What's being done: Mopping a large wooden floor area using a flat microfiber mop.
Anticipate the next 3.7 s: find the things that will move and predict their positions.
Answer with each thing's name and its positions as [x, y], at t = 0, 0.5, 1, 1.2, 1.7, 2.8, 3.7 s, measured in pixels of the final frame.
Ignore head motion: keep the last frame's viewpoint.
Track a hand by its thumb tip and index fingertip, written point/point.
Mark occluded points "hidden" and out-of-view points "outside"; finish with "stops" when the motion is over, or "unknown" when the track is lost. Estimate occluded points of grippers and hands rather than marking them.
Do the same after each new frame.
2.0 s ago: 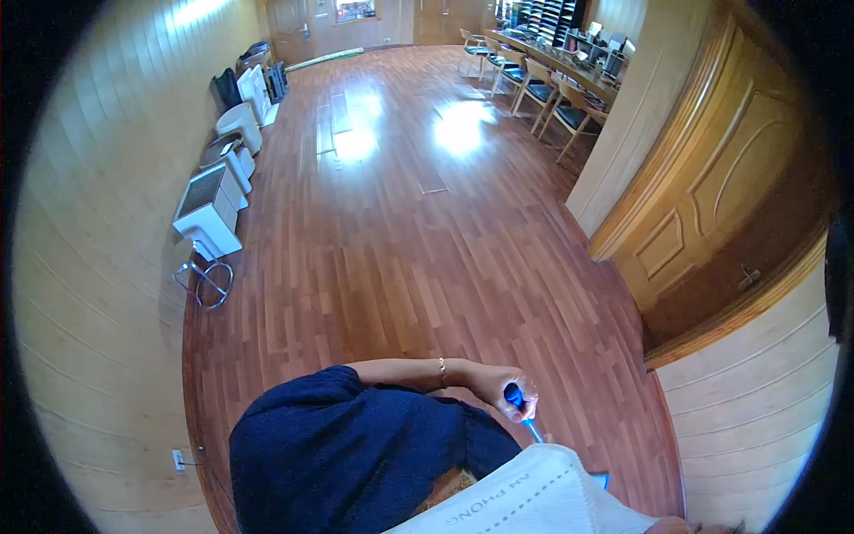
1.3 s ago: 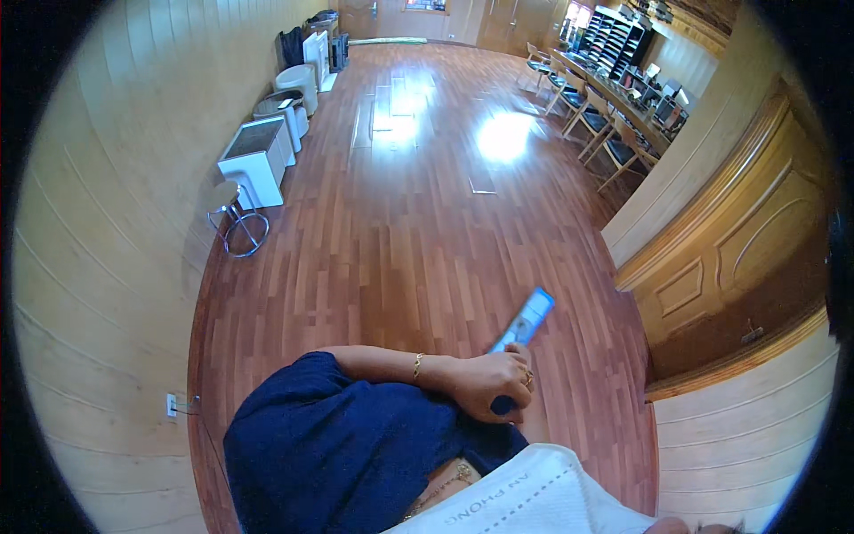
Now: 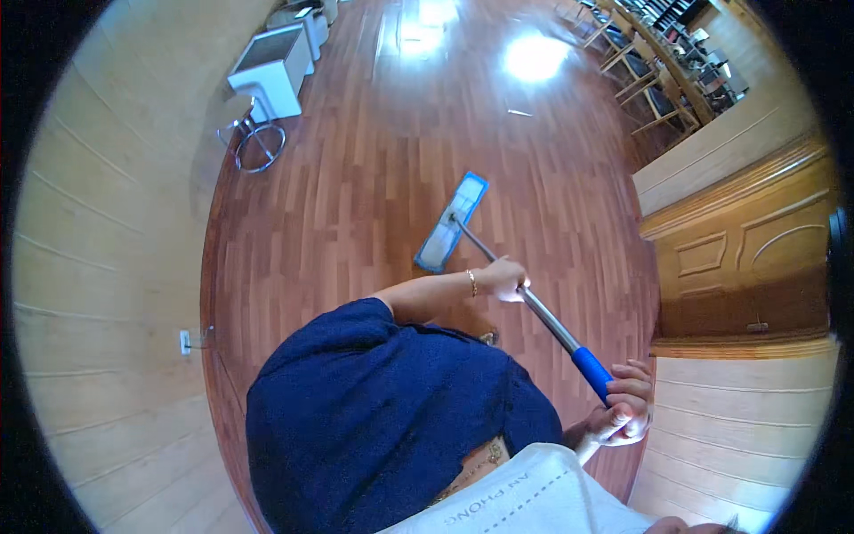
blue flat mop with metal handle: [496, 262] [424, 248] [352, 266] [337, 282] [448, 343] [455, 526] [417, 395]
left hand: [517, 301]/[510, 294] [450, 256]/[438, 254] [377, 264]/[365, 268] [369, 281]/[357, 286] [460, 349]/[446, 344] [410, 528]/[422, 528] [446, 412]/[443, 407]
right hand: [623, 413]/[612, 398] [503, 356]/[509, 347] [439, 343]/[441, 340] [435, 363]/[437, 363] [485, 508]/[482, 496] outside outside

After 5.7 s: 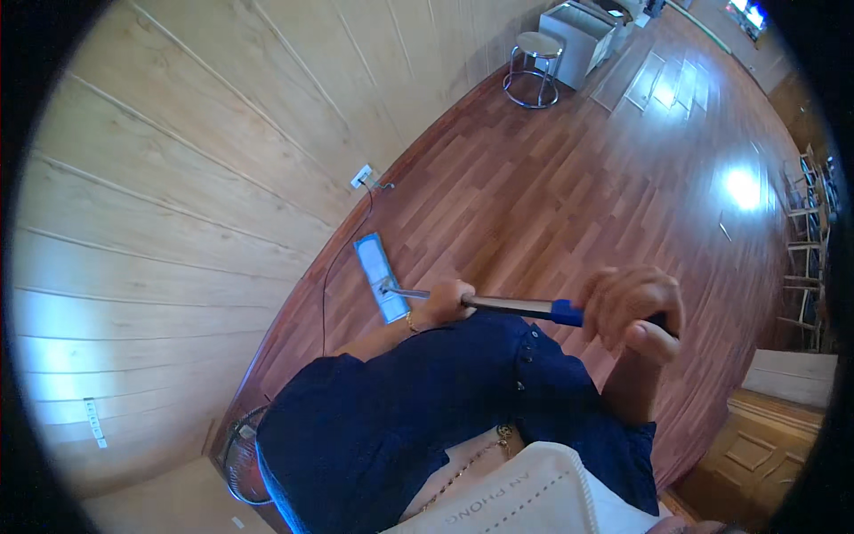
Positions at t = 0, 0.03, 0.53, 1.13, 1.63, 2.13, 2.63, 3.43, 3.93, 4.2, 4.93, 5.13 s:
blue flat mop with metal handle: [451, 298] [456, 293] [482, 214] [514, 192] [564, 291] [551, 324] [562, 234] [565, 152] [574, 152] [571, 159] [564, 220] [565, 249]
left hand: [473, 310]/[464, 304] [477, 307]/[469, 301] [508, 236]/[493, 234] [525, 215]/[521, 212] [557, 346]/[556, 338] [534, 376]/[539, 370] [553, 283]/[566, 277] [545, 180]/[538, 175] [551, 171]/[544, 170] [556, 158]/[540, 157] [441, 143]/[439, 119] [446, 115]/[455, 93]
right hand: [637, 341]/[615, 345] [643, 348]/[621, 350] [552, 310]/[560, 314] [538, 275]/[542, 283] [523, 498]/[552, 488] outside [525, 383]/[558, 374] [516, 173]/[528, 173] [526, 167]/[541, 170] [545, 173]/[547, 175] [531, 224]/[535, 235] [537, 243]/[537, 255]

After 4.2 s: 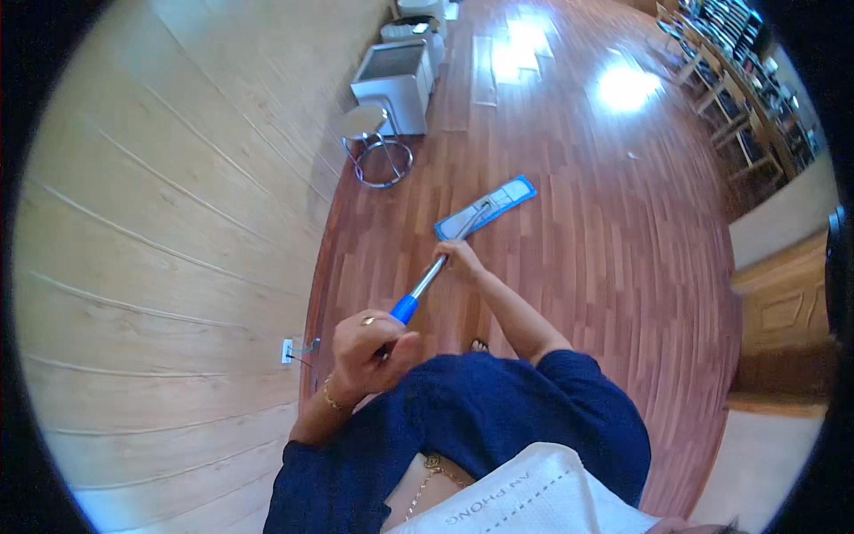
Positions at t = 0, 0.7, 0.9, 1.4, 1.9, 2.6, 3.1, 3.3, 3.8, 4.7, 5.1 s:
blue flat mop with metal handle: [444, 256] [470, 338] [486, 368] [503, 462] [488, 525] [497, 514] [524, 439] [495, 407] [474, 363] [558, 475] [534, 505]
left hand: [415, 333]/[400, 343] [306, 453]/[288, 433] [289, 441]/[279, 414] [320, 496]/[334, 478] outside outside [458, 518]/[451, 508] [403, 524]/[419, 515] [439, 492]/[441, 492] [502, 513]/[513, 514] [498, 525]/[504, 524]
right hand: [435, 260]/[438, 261] [452, 320]/[461, 325] [467, 336]/[474, 345] [489, 413]/[491, 418] [489, 480]/[485, 488] [510, 483]/[510, 490] [524, 396]/[536, 396] [493, 361]/[502, 357] [467, 323]/[473, 326] [567, 439]/[569, 445] [544, 479]/[544, 487]

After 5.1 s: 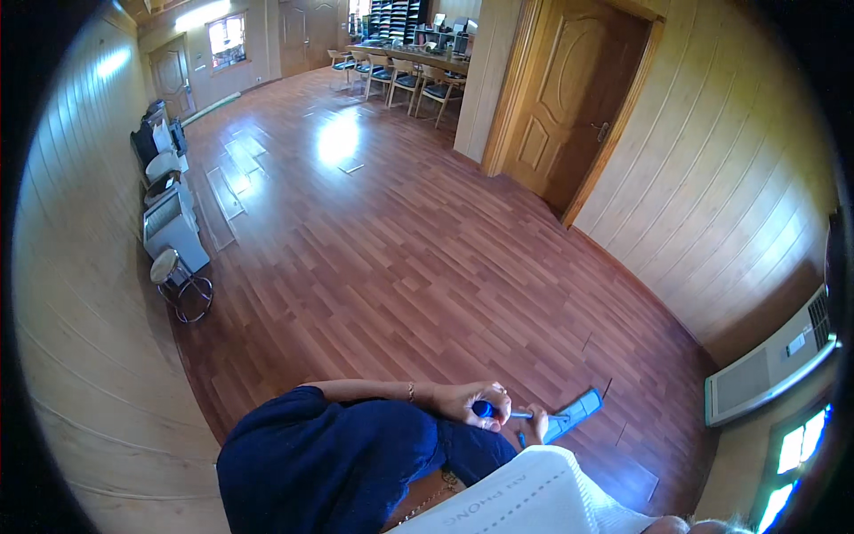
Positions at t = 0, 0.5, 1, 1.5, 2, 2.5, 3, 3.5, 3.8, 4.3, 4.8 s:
blue flat mop with metal handle: [523, 415] [524, 405] [481, 357] [498, 390] [475, 363] [393, 300] [364, 315] [429, 319] [480, 308] [526, 323] [489, 294]
left hand: [495, 429]/[498, 424] [498, 454]/[494, 444] [533, 451]/[541, 432] [508, 427]/[506, 418] [485, 407]/[485, 397] [416, 319]/[406, 318] [381, 345]/[383, 339] [443, 356]/[444, 351] [483, 340]/[482, 337] [524, 371]/[525, 364] [490, 324]/[488, 320]
right hand: [518, 410]/[526, 414] [494, 403]/[497, 407] [541, 445]/[557, 368] [580, 485]/[590, 481] [570, 474]/[572, 472] [454, 361]/[474, 332] [488, 303]/[489, 292] [563, 396]/[540, 387] [537, 393]/[518, 374] [605, 387]/[596, 397] [561, 335]/[560, 338]

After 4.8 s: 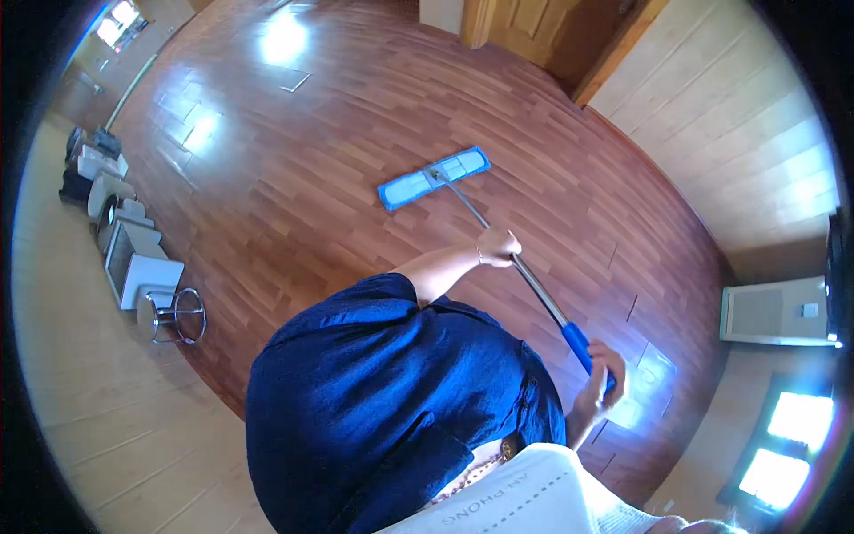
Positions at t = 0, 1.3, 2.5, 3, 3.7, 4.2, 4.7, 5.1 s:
blue flat mop with metal handle: [506, 250] [298, 273] [551, 320] [578, 375] [581, 258] [487, 162] [436, 145] [517, 157]
left hand: [508, 260]/[505, 256] [315, 269]/[311, 274] [537, 332]/[538, 325] [549, 399]/[559, 397] [576, 279]/[573, 277] [497, 187]/[487, 181] [442, 164]/[431, 162] [517, 187]/[505, 185]
right hand: [596, 361]/[595, 361] [373, 299]/[382, 293] [516, 506]/[553, 481] [513, 520]/[534, 506] [596, 354]/[600, 351] [540, 242]/[542, 239] [484, 198]/[488, 198] [605, 223]/[608, 218]

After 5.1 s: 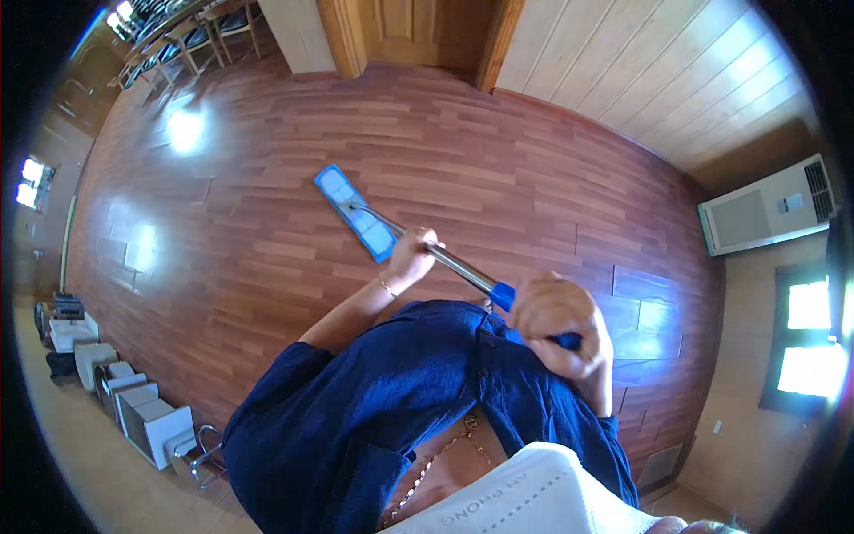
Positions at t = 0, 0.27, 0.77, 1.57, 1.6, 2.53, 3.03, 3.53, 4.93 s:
blue flat mop with metal handle: [424, 246] [521, 253] [598, 301] [521, 187] [512, 182] [328, 191] [318, 243] [378, 222] [446, 153]
left hand: [444, 246]/[431, 250] [520, 268]/[517, 264] [586, 328]/[589, 329] [525, 205]/[524, 203] [516, 201]/[516, 199] [351, 195]/[342, 196] [326, 237]/[322, 245] [364, 205]/[347, 207] [372, 183]/[363, 178]
right hand: [535, 348]/[536, 340] [610, 383]/[622, 378] [625, 432]/[638, 424] [597, 250]/[600, 247] [585, 247]/[589, 242] [411, 219]/[396, 196] [405, 233]/[393, 218] [455, 235]/[379, 155] [404, 194]/[400, 190]

